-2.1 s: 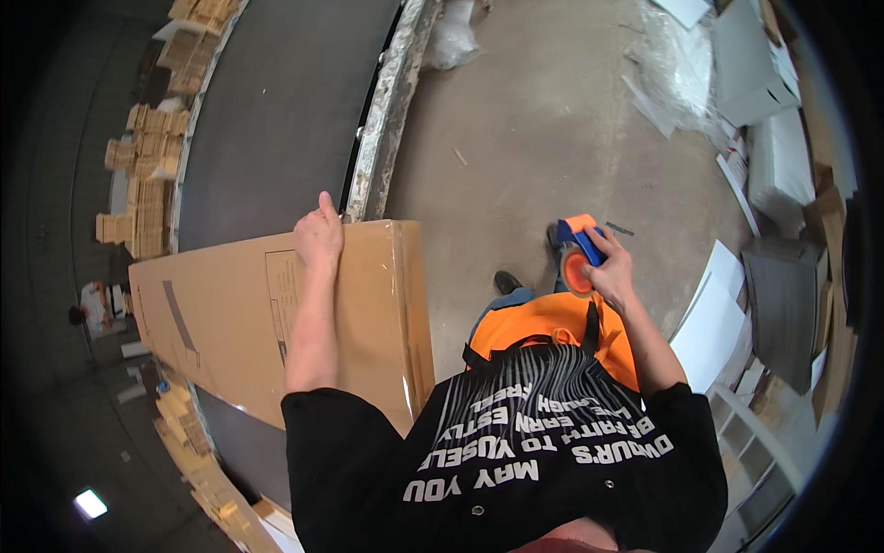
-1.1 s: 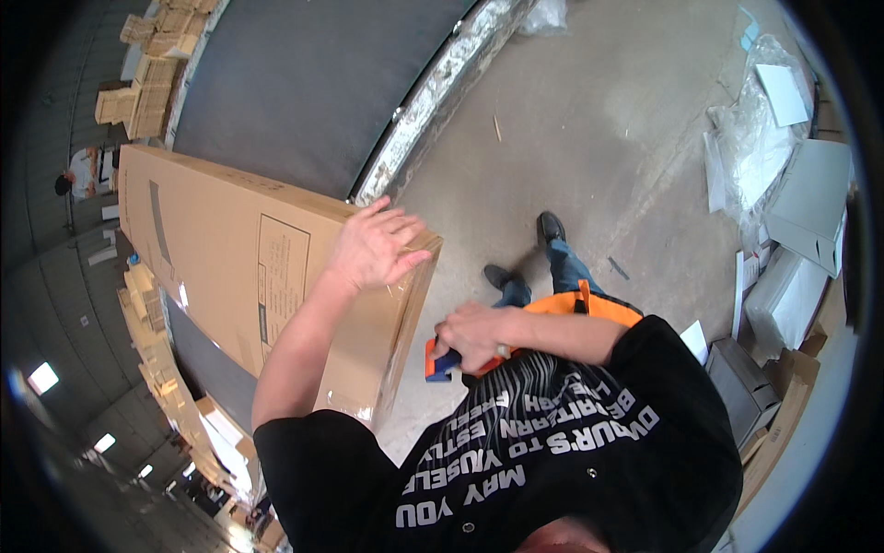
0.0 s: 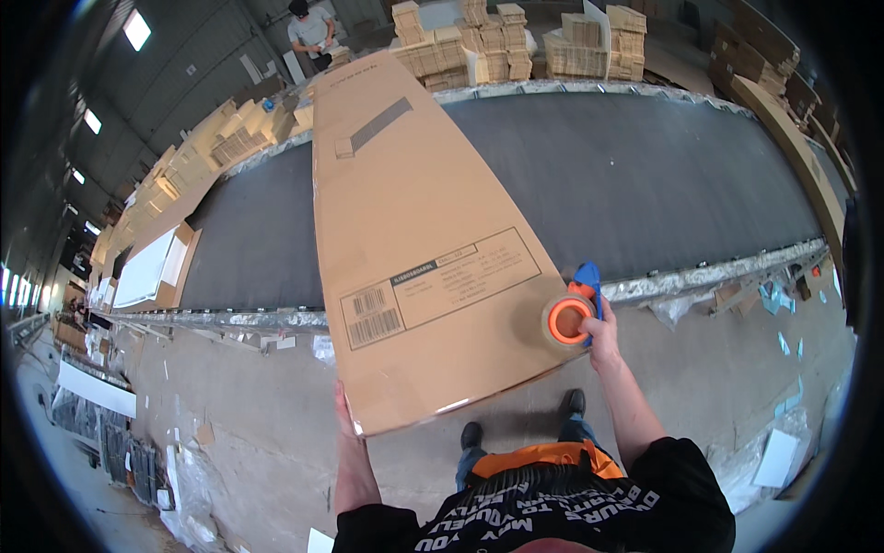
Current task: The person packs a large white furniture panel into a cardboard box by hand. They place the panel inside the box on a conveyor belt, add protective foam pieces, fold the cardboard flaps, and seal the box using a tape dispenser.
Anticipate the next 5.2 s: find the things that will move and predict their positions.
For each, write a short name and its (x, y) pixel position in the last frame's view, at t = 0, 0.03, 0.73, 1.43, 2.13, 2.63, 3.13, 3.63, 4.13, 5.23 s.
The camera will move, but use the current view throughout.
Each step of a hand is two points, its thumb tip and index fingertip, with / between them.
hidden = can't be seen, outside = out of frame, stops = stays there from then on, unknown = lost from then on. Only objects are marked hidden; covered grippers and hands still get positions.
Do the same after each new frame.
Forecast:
long brown sweeek cardboard box: (407, 221) (411, 220) (527, 138) (457, 130) (457, 130) (459, 150) (492, 164) (479, 153) (494, 199) (518, 183)
blue and orange tape dispenser: (576, 307) (584, 304) (749, 263) (506, 168) (416, 128) (404, 135) stops
left hand: (338, 384)/(363, 369) (341, 385)/(365, 369) (682, 248)/(665, 237) (357, 328)/(360, 324) (252, 297)/(257, 302) (277, 149)/(283, 151) (275, 151)/(280, 152) (268, 166)/(272, 168) (230, 214)/(241, 198) (360, 94)/(357, 100)
right hand: (586, 324)/(594, 288) (591, 321)/(597, 284) (748, 283)/(755, 267) (541, 171)/(541, 171) (437, 126)/(458, 134) (544, 165)/(558, 193) (521, 159)/(536, 194) (551, 153)/(571, 184) (652, 168)/(651, 173) (571, 164)/(582, 176)

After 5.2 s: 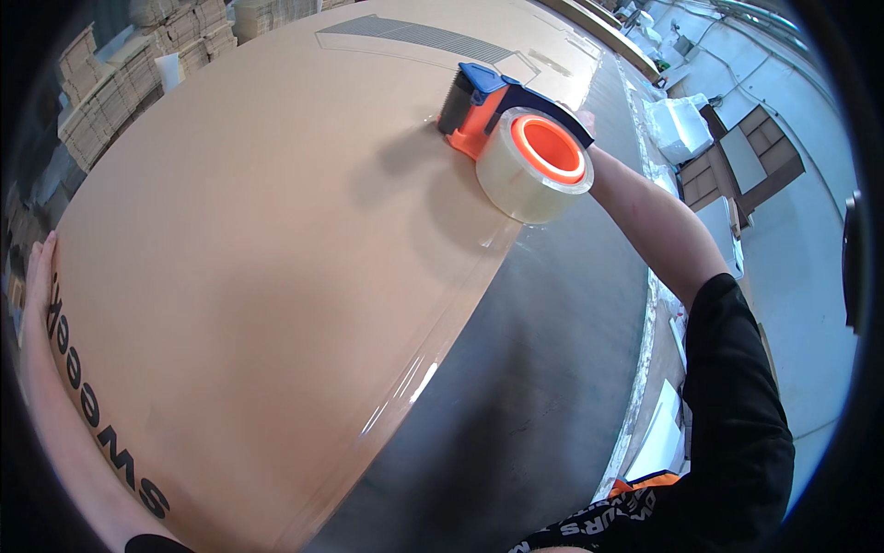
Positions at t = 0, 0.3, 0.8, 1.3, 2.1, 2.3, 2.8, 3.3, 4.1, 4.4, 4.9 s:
long brown sweeek cardboard box: (352, 180) (361, 184) (393, 190) (414, 221) (455, 189) (453, 186) (529, 246) (583, 241) (581, 216) (578, 210) (592, 211)
blue and orange tape dispenser: (518, 145) (518, 145) (518, 145) (660, 185) (679, 233) stops
left hand: (47, 233)/(48, 250) (43, 268)/(44, 278) (143, 435)/(135, 449) (289, 503)/(273, 516) (288, 474)/(260, 486) (292, 471)/(262, 483) (622, 438)/(583, 449) (655, 442)/(644, 451) (649, 476)/(634, 479) (656, 453)/(644, 465) (704, 370)/(713, 337)
right hand: (557, 112)/(557, 120) (563, 111)/(563, 119) (582, 108)/(580, 113) (634, 181)/(608, 150) (617, 363)/(634, 323) (623, 352)/(637, 316) (688, 285)/(679, 286) (704, 340)/(709, 324) (690, 367)/(709, 343) (692, 354)/(708, 328) (693, 285)/(708, 257)

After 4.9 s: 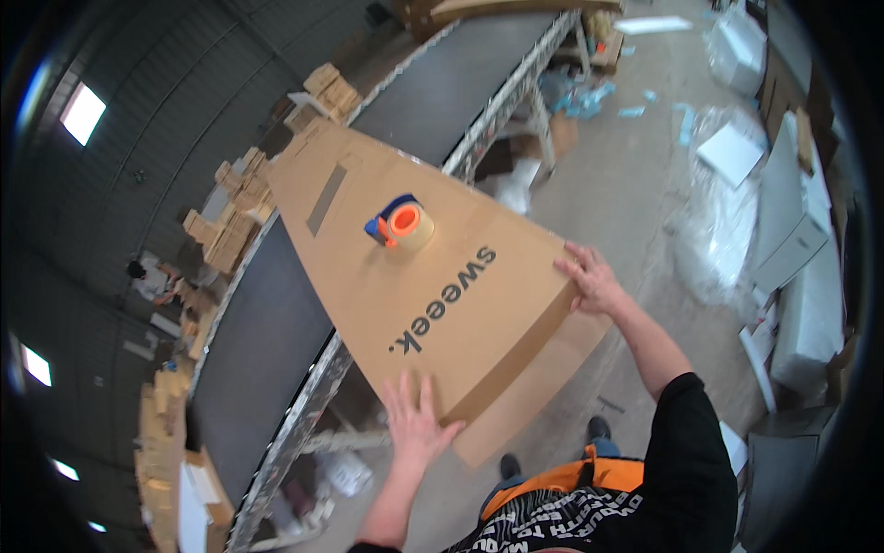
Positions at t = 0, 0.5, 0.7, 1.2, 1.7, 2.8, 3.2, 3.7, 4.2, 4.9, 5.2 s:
long brown sweeek cardboard box: (401, 256) (421, 257) (422, 255) (392, 268) (402, 258) (435, 233) (422, 237) (413, 219) (422, 215) (446, 207) (446, 209)
blue and orange tape dispenser: (402, 224) (402, 224) (402, 224) (402, 224) (496, 192) (591, 311) (620, 404) (477, 300) (575, 347) (637, 198) (603, 325)
left hand: (458, 425)/(425, 380) (465, 420)/(437, 367) (470, 417)/(438, 373) (528, 364)/(507, 318) (566, 323)/(538, 274) (529, 320)/(512, 270) (533, 321)/(509, 265) (511, 359)/(467, 305) (509, 358)/(496, 303) (496, 374)/(475, 329) (495, 379)/(474, 333)
right hand: (574, 304)/(557, 261) (603, 280)/(588, 273) (600, 273)/(589, 264) (456, 187)/(442, 157) (494, 176)/(486, 166) (597, 326)/(598, 314) (622, 405)/(624, 389) (472, 294)/(481, 275) (553, 373)/(548, 361) (646, 185)/(642, 185) (626, 309)/(607, 287)

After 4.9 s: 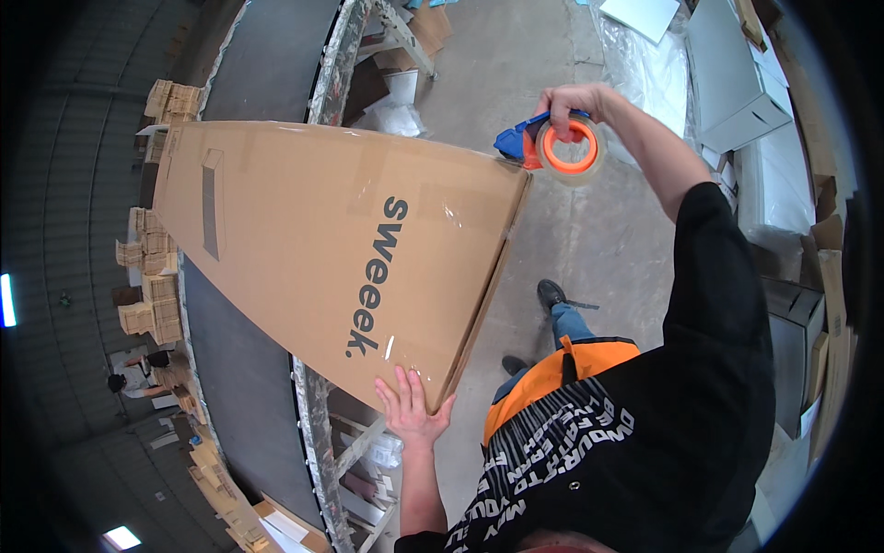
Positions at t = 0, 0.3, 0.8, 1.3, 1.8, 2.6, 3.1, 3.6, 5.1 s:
long brown sweeek cardboard box: (318, 242) (319, 241) (319, 228) (314, 256) (330, 261) (344, 254) (320, 221) (290, 186) (289, 177)
blue and orange tape dispenser: (555, 145) (547, 310) (505, 306) (442, 431) (424, 401) (398, 377) (567, 359) (628, 303) (580, 256)
left hand: (453, 393)/(412, 369) (453, 401)/(413, 376) (523, 216)/(512, 193) (458, 374)/(459, 353) (429, 369)/(466, 354) (430, 364)/(447, 356) (427, 372)/(437, 358) (521, 136)/(509, 109) (538, 109)/(501, 95)
right hand: (564, 124)/(558, 123) (569, 312)/(541, 278) (520, 316)/(517, 274) (447, 446)/(455, 414) (428, 414)/(426, 391) (394, 382)/(393, 363) (566, 369)/(571, 344) (627, 313)/(642, 287) (573, 279)/(547, 279)

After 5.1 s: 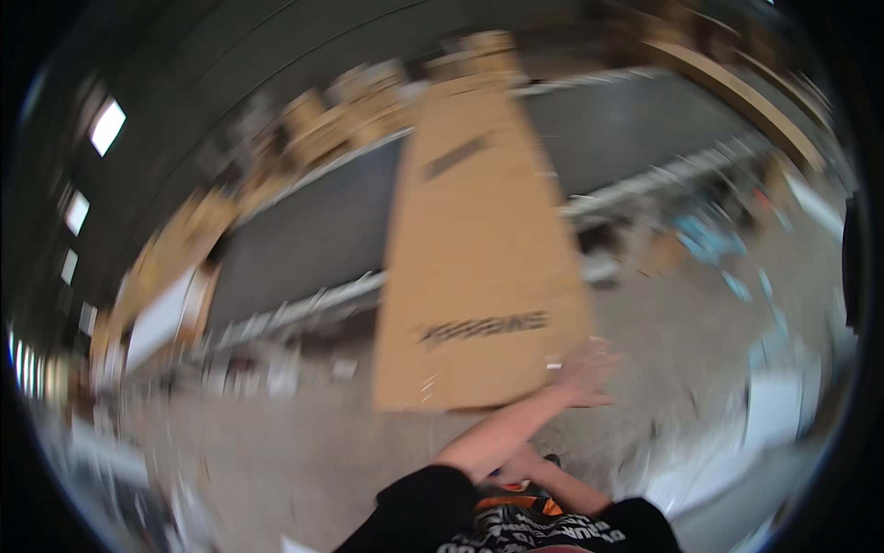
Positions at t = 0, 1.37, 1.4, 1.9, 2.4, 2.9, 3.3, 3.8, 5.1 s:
long brown sweeek cardboard box: (472, 242) hidden hidden (221, 231) stops
blue and orange tape dispenser: (511, 481) (221, 394) (219, 393) (189, 353) (245, 311) (193, 307) stops
left hand: (608, 400)/(609, 366) (264, 539)/(271, 546) (257, 535)/(265, 542) (120, 453)/(119, 452) (148, 398)/(146, 394) (173, 353)/(168, 346) (178, 354)/(175, 350) (166, 373)/(162, 358) (167, 369)/(169, 352)
right hand: (490, 483)/(483, 464) (244, 391)/(247, 381) (241, 391)/(245, 380) (210, 349)/(221, 335) (262, 311)/(274, 304) (197, 294)/(197, 279) (213, 297)/(220, 283) (224, 293)/(231, 280) (177, 351)/(175, 337)

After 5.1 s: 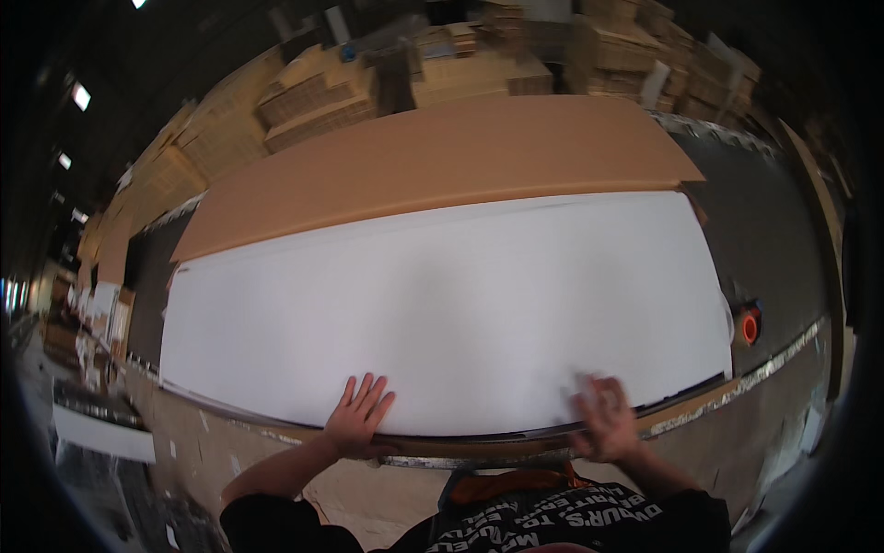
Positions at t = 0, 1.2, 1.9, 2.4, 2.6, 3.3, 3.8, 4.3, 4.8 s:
long brown cardboard box with white contents: (442, 276) (268, 347) (284, 342) (485, 298) (597, 298) (630, 283) (632, 265) (614, 270) (575, 280)
large white furniture panel: (442, 318) (247, 367) (257, 369) (496, 336) (612, 340) (638, 303) (617, 306) (596, 336) (609, 315)
left hand: (399, 453)/(389, 395) (227, 398)/(201, 373) (239, 382)/(214, 363) (438, 439)/(425, 378) (427, 440)/(423, 380) (430, 458)/(418, 397) (611, 445)/(606, 398) (617, 459)/(603, 428) (620, 450)/(625, 399)
right hand: (567, 430)/(573, 392) (498, 417)/(492, 384) (501, 406)/(498, 374) (469, 430)/(467, 398) (616, 412)/(643, 377) (686, 369)/(693, 331) (718, 374)/(711, 332) (693, 253)/(687, 210) (701, 154)/(693, 154)

